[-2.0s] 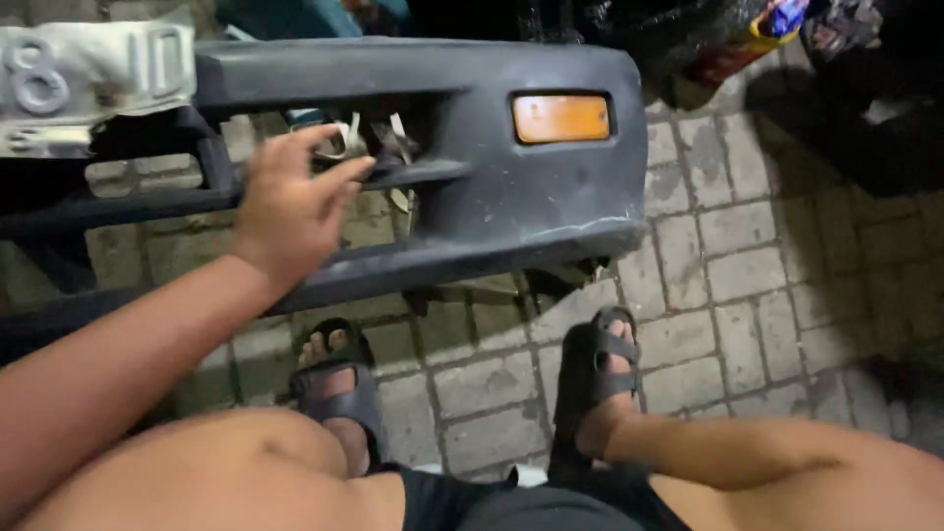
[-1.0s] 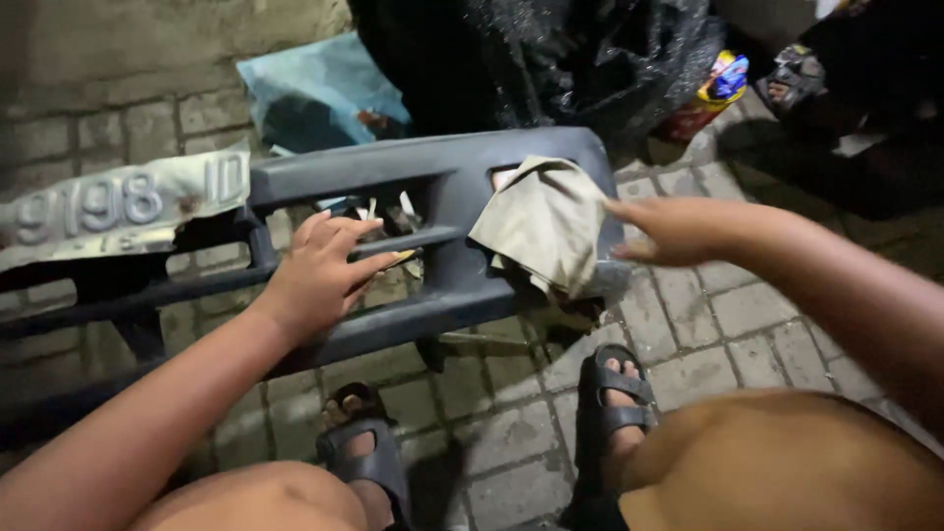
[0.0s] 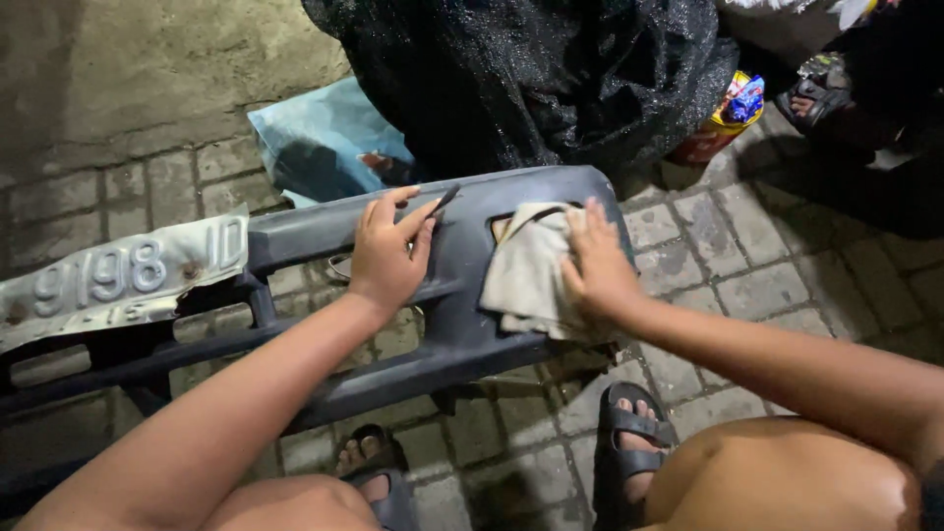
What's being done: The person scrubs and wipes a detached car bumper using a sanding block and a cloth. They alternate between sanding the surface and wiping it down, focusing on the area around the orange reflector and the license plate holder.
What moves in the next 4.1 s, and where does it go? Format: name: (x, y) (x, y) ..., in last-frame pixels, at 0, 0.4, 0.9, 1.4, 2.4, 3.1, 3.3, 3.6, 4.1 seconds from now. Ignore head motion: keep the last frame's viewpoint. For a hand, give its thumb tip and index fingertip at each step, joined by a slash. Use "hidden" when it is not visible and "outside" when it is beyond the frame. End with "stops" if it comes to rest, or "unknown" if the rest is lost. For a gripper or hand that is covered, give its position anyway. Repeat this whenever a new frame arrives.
beige cloth: (534, 274) (456, 351) (466, 412) (466, 412) (457, 427) (520, 341) (448, 277) (448, 277) (500, 270)
small folded sandpaper piece: (444, 201) (491, 224) (518, 297) (493, 336) (489, 333) (414, 209) (397, 188) (512, 295) (588, 201)
left hand: (430, 223)/(440, 204) (468, 249)/(481, 232) (498, 313)/(504, 302) (464, 349)/(484, 333) (455, 345)/(480, 328) (392, 235)/(403, 237) (373, 218)/(391, 222) (499, 297)/(495, 307) (478, 286)/(493, 245)
right hand: (559, 266)/(558, 217) (513, 348)/(476, 303) (515, 305)/(512, 274) (540, 374)/(528, 338) (486, 436)/(478, 411) (576, 271)/(564, 241) (593, 247)/(592, 200) (529, 299)/(517, 264) (598, 206)/(595, 190)

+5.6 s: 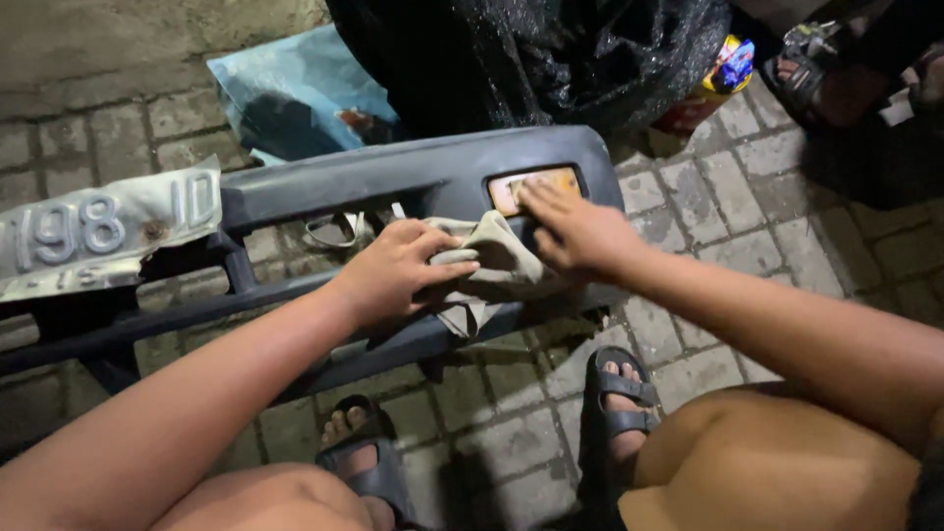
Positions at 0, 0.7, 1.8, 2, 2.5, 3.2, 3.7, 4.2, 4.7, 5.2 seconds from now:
small folded sandpaper piece: (522, 192) (508, 195) (596, 179) (596, 177) (587, 171) (592, 171) (593, 196) (591, 193) (583, 202) (591, 196)
right hand: (547, 230)/(528, 185) (525, 252)/(514, 200) (584, 226)/(603, 177) (596, 223)/(604, 174) (602, 203)/(586, 168) (599, 202)/(587, 183) (598, 205)/(602, 200) (606, 200)/(606, 194) (600, 217)/(586, 201) (608, 212)/(595, 198)

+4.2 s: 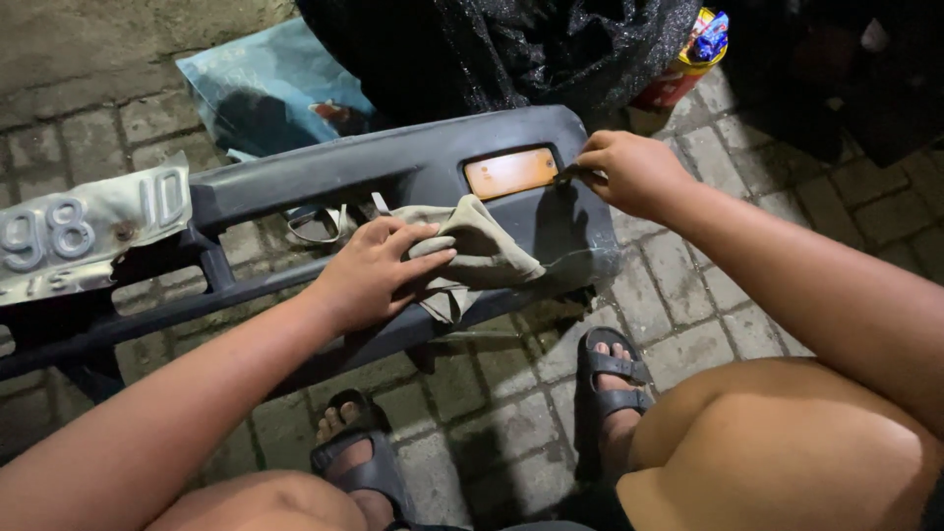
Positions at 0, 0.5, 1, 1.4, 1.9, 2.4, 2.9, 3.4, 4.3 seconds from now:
beige cloth: (475, 252) (473, 254) (473, 255) (471, 261) (451, 256) (431, 250) stops
small folded sandpaper piece: (568, 176) (561, 185) (569, 179) (558, 184) (584, 173) (548, 185) (497, 203) (508, 197) (505, 201)
left hand: (428, 290)/(452, 255) (430, 289)/(453, 255) (426, 289)/(452, 256) (427, 289)/(452, 253) (404, 262)/(413, 237) (377, 257)/(386, 222) stops
right hand: (583, 181)/(583, 175) (578, 199)/(564, 184) (587, 194)/(574, 182) (572, 196)/(570, 183) (588, 185)/(586, 169) (563, 192)/(558, 167) (512, 206)/(506, 192) (524, 196)/(521, 192) (532, 192)/(529, 198)

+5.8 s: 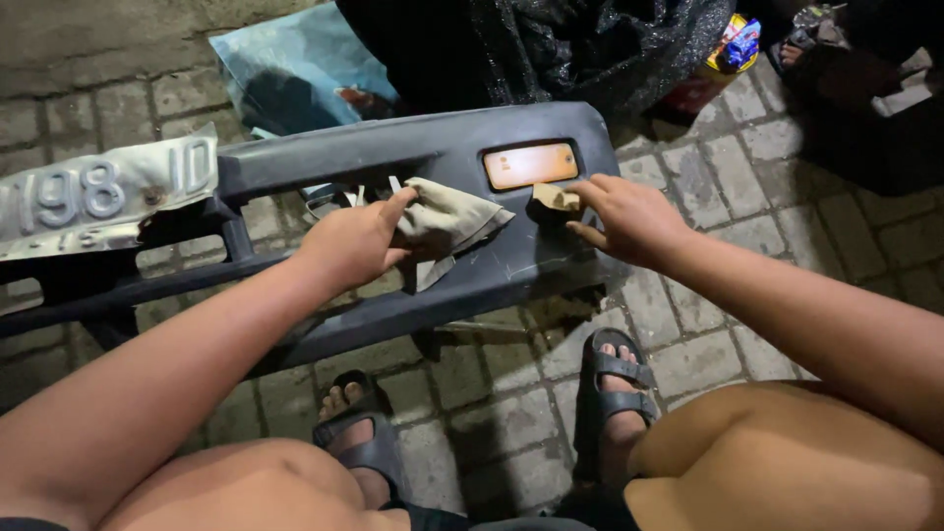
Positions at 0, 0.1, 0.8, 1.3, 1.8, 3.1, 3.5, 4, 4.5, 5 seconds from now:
beige cloth: (447, 224) (451, 224) (445, 223) (430, 225) (407, 219) (417, 146) (399, 125) (418, 90) (485, 168) (357, 108)
small folded sandpaper piece: (555, 199) (554, 197) (549, 191) (550, 193) (565, 236) (589, 244) (588, 229) (589, 224) (592, 230) (605, 237)
left hand: (401, 256)/(410, 188) (400, 255)/(411, 188) (393, 253)/(408, 198) (383, 249)/(380, 222) (372, 242)/(359, 227) (368, 172)/(365, 154) (366, 163)/(383, 116) (391, 132)/(378, 130) (421, 190)/(472, 152) (309, 164)/(322, 122)
right hand: (572, 226)/(569, 194) (575, 231)/(561, 185) (566, 218)/(557, 198) (573, 216)/(570, 208) (586, 258)/(586, 252) (613, 245)/(600, 243) (606, 234)/(598, 232) (601, 230)/(612, 231) (602, 233)/(605, 234) (621, 245)/(625, 248)

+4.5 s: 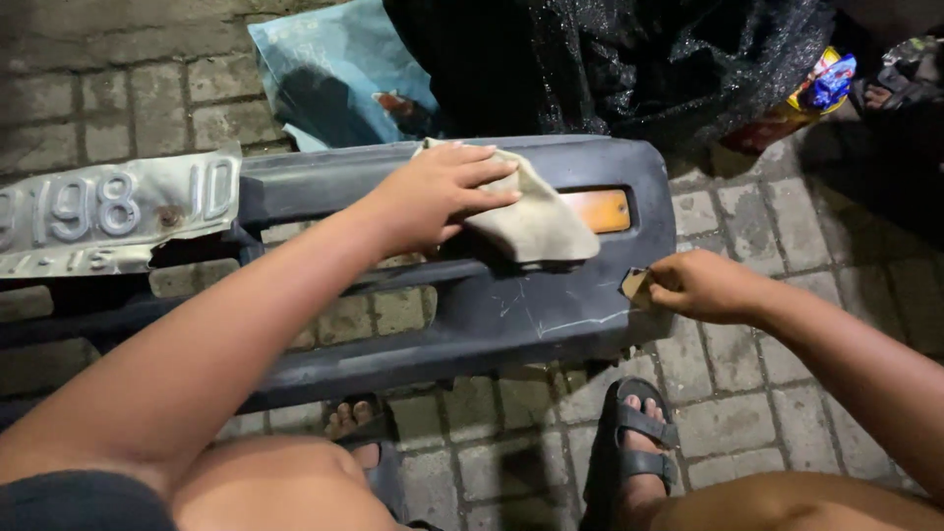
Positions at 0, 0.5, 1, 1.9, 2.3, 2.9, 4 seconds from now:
beige cloth: (528, 214) (395, 138) (455, 310) (322, 345) (318, 390) (366, 373) (65, 397)
small folded sandpaper piece: (636, 286) (650, 296) (656, 311) (675, 317) (675, 312) (632, 317) (325, 353)
left hand: (455, 228)/(516, 197) (337, 196)/(355, 150) (385, 311)/(437, 291) (247, 382)/(299, 348) (252, 426)/(298, 375) (284, 400)/(334, 355) (23, 443)/(25, 434)
right hand: (648, 294)/(650, 291) (668, 310)/(671, 311) (672, 325)/(671, 323) (694, 331)/(691, 319) (694, 325)/(691, 315) (652, 334)/(642, 321) (316, 379)/(329, 347)

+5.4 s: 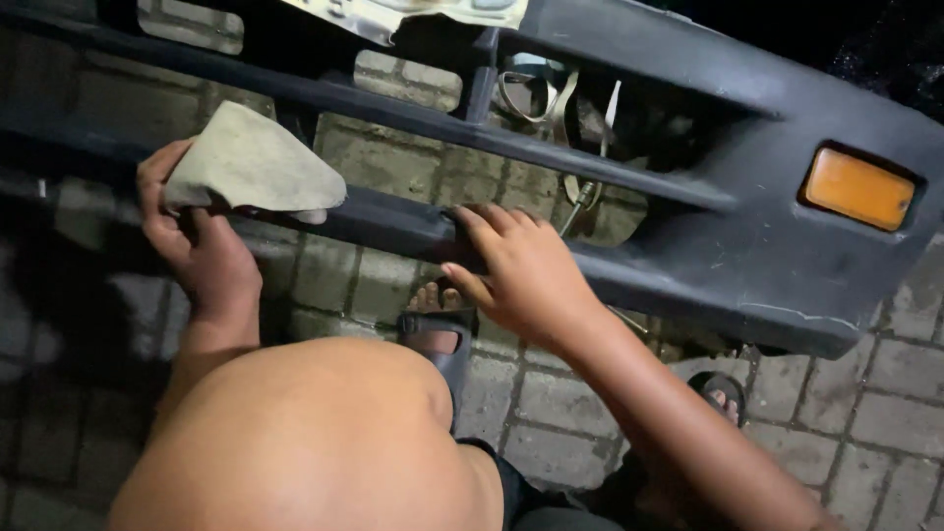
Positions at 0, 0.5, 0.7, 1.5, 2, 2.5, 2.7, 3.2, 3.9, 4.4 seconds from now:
beige cloth: (251, 167) (270, 173) (276, 174) (305, 184) (769, 187) (721, 181) (715, 183) (715, 181) (699, 177) (701, 165)
small folded sandpaper piece: (459, 232) (585, 252) (606, 258) (738, 300) (805, 192) (890, 189) (899, 214) (841, 189) (880, 219) (845, 235)
left hand: (201, 186)/(200, 153) (216, 194)/(213, 157) (219, 195)/(218, 156) (233, 194)/(244, 154) (674, 150)/(782, 97) (624, 208)/(694, 168) (613, 219)/(685, 170) (619, 217)/(683, 169) (591, 220)/(659, 159) (602, 212)/(643, 161)
right hand: (447, 266)/(459, 204) (571, 304)/(585, 241) (599, 309)/(612, 261) (787, 364)/(764, 304) (782, 277)/(818, 206) (872, 254)/(900, 197) (895, 254)/(910, 222) (805, 262)/(839, 195) (861, 274)/(887, 236) (798, 316)/(837, 254)

